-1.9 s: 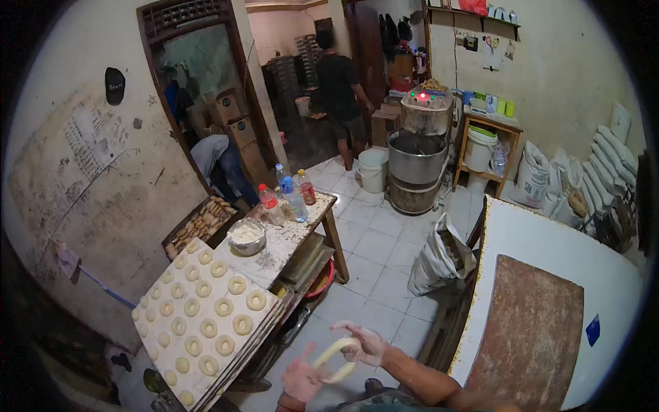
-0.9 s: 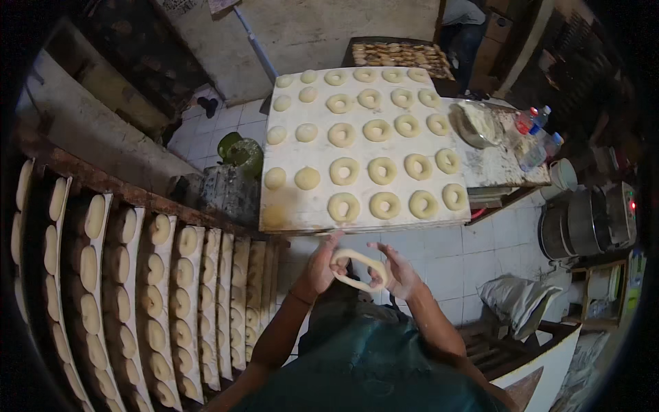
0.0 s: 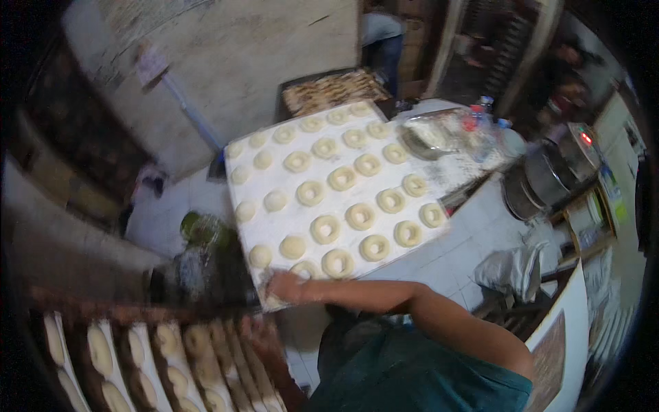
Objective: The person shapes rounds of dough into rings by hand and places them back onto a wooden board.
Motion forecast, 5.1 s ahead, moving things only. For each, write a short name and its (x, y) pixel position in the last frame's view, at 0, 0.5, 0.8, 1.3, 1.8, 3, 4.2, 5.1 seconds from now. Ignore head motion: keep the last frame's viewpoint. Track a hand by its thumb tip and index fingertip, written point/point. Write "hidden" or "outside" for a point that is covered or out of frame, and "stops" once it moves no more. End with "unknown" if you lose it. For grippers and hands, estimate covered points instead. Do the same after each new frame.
pale dough piece: (276, 291) (362, 306) (446, 326) (494, 353) (486, 353) (271, 286) stops
pale dough ring: (374, 247) (374, 247) (374, 247) (374, 247) (374, 247) (374, 247) (373, 252) (389, 237)
left hand: (271, 327)/(248, 316) (352, 313)/(339, 294) (430, 321)/(427, 304) (478, 330)/(484, 319) (455, 322)/(468, 323) (363, 281)/(359, 266) (384, 264)/(375, 252) (373, 253)/(361, 231)
right hand: (276, 296)/(274, 292) (362, 312)/(359, 296) (445, 328)/(449, 311) (509, 333)/(501, 315) (507, 324)/(493, 317) (424, 239)/(419, 230) (387, 245)/(381, 245) (400, 223)/(382, 210)

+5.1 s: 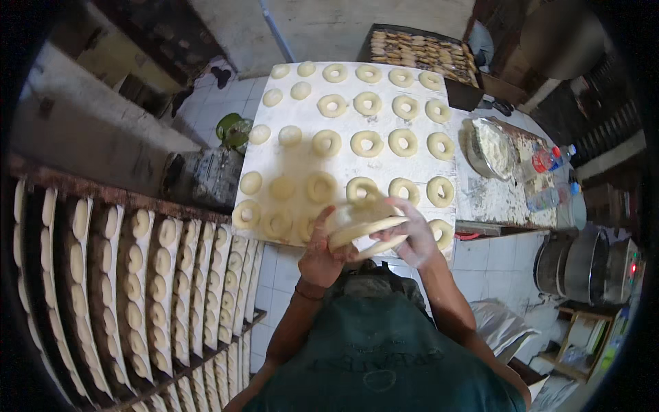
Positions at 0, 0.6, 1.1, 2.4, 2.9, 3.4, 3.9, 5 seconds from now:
pale dough ring: (368, 236) (353, 266) (365, 231) stops
pale dough piece: (282, 186) (282, 186) (282, 186) (305, 222) (399, 305) (410, 373) (341, 297) (289, 180)
left hand: (333, 244)/(345, 211) (336, 242)/(361, 245) (341, 240)/(335, 213) (304, 224)/(304, 206) (388, 300)/(402, 278) (399, 347)/(419, 333) (325, 281)/(347, 266) (233, 187)/(231, 171)
right hand: (391, 228)/(382, 202) (386, 251)/(375, 250) (374, 235)/(382, 218) (306, 233)/(312, 218) (394, 305)/(410, 291) (446, 364)/(437, 347) (371, 270)/(363, 266) (259, 194)/(258, 185)

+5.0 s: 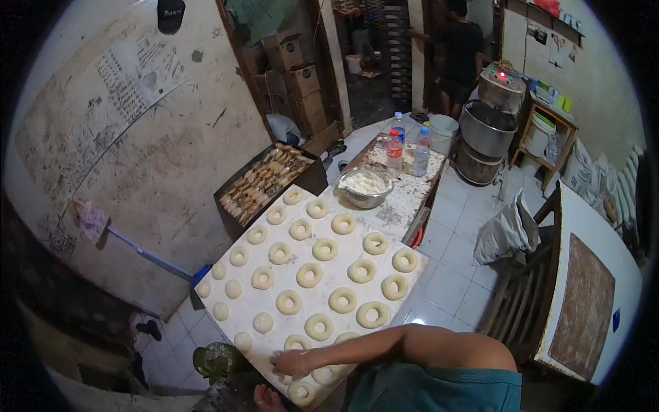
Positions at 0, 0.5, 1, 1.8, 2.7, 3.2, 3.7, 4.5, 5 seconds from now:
pale dough piece: (282, 371) (412, 324) (503, 302) (512, 302) (404, 320) (286, 373) (277, 370) stops
pale dough piece: (263, 322) (263, 322) (263, 322) (263, 322) (263, 322) (263, 322) (271, 318) (407, 287) (486, 265)
left hand: (272, 388)/(255, 381) (404, 329)/(389, 317) (477, 311)/(479, 297) (469, 305)/(490, 291) (371, 332)/(381, 319) (279, 371)/(265, 369) (293, 374)/(284, 369) (416, 286)/(403, 276) (478, 268)/(483, 259)
right hand: (289, 376)/(281, 372) (410, 318)/(405, 306) (507, 285)/(494, 276) (523, 271)/(506, 275) (408, 289)/(403, 294) (282, 360)/(273, 350) (273, 320)/(266, 314) (414, 282)/(411, 271) (504, 248)/(492, 241)

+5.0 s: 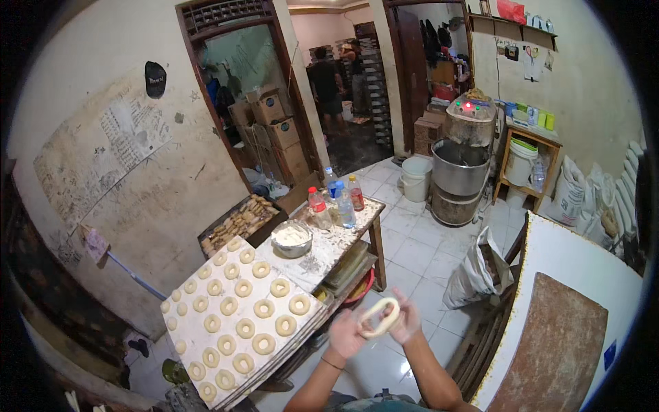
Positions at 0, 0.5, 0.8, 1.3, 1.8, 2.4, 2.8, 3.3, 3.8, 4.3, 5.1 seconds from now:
pale dough piece: (379, 317) (326, 323) (257, 342) (203, 337) stops
pale dough piece: (181, 347) (181, 347) (181, 347) (181, 347) (194, 344) (305, 318) (365, 301) (358, 328) (244, 357) (194, 354) (188, 348)
pale dough piece: (182, 308) (182, 308) (182, 308) (182, 308) (182, 308) (182, 308) (182, 308) (182, 308) (182, 308) (182, 308) (235, 328)
left hand: (357, 318)/(370, 311) (296, 305)/(312, 304) (243, 343)/(250, 333) (207, 339)/(194, 335) (202, 372)/(196, 370) (305, 325)/(295, 313) (363, 306)/(355, 290) (329, 310)/(347, 308) (222, 346)/(233, 337) (190, 355)/(178, 354) (236, 333)/(233, 325)
right hand: (398, 302)/(387, 293) (358, 305)/(342, 302) (267, 321)/(262, 326) (205, 320)/(204, 312) (203, 356)/(197, 349) (305, 317)/(304, 310) (378, 299)/(376, 289) (356, 297)/(348, 302) (236, 330)/(233, 334) (191, 326)/(188, 317) (233, 333)/(236, 324)

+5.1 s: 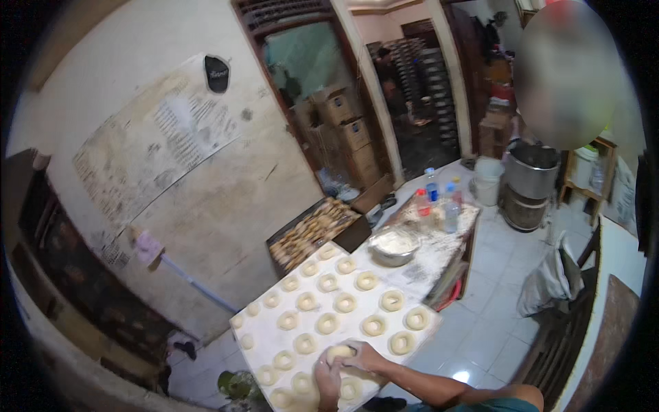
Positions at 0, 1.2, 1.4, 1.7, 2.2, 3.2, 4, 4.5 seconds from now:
pale dough piece: (341, 353) (507, 341) (478, 348) (428, 347) (297, 361) (270, 336) stops
pale dough piece: (247, 341) (247, 341) (247, 341) (247, 341) (247, 341) (262, 350) (478, 323) (473, 315)
left hand: (341, 358)/(334, 349) (475, 330)/(498, 325) (441, 326)/(468, 315) (407, 328)/(428, 326) (276, 351)/(283, 345) (265, 358)/(260, 354) (468, 328)/(465, 311) (437, 313)/(446, 305)
right hand: (339, 360)/(340, 347) (529, 315)/(513, 305) (499, 330)/(482, 325) (437, 314)/(422, 317) (292, 340)/(290, 345) (268, 357)/(270, 346) (478, 324)/(477, 313) (492, 290)/(483, 293)

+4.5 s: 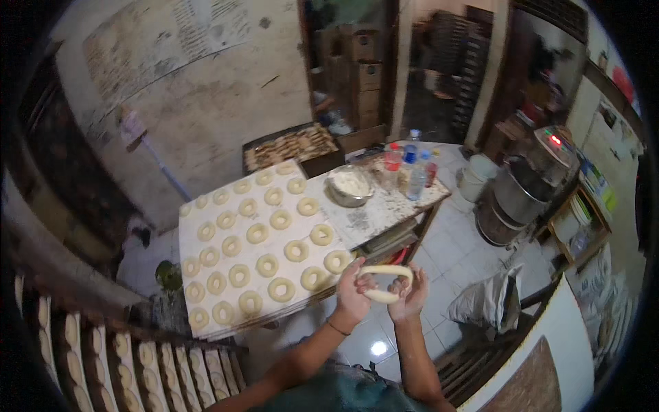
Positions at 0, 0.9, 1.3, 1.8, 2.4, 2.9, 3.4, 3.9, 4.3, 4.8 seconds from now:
pale dough piece: (385, 283) (190, 245) (187, 240) stops
pale dough piece: (202, 201) (202, 201) (217, 207) (281, 247) (386, 271) (341, 294) (226, 248) (201, 204) stops
pale dough piece: (185, 210) (185, 210) (185, 210) (185, 210) (185, 210) (185, 210) (185, 210) (185, 210) (188, 211) (240, 223)
left hand: (351, 263)/(364, 260) (186, 245)/(179, 242) (196, 254)/(192, 246) (279, 245)/(274, 235) (372, 268)/(381, 255) (334, 262)/(349, 268) (222, 236)/(233, 235) (204, 212)/(195, 206) (185, 237)/(180, 231) (248, 231)/(241, 221)
right hand: (415, 270)/(405, 268) (200, 222)/(201, 216) (216, 213)/(218, 206) (284, 250)/(284, 241) (395, 272)/(397, 259) (358, 258)/(345, 254) (235, 223)/(230, 228) (207, 193)/(209, 191) (198, 217)/(196, 213) (252, 230)/(251, 222)

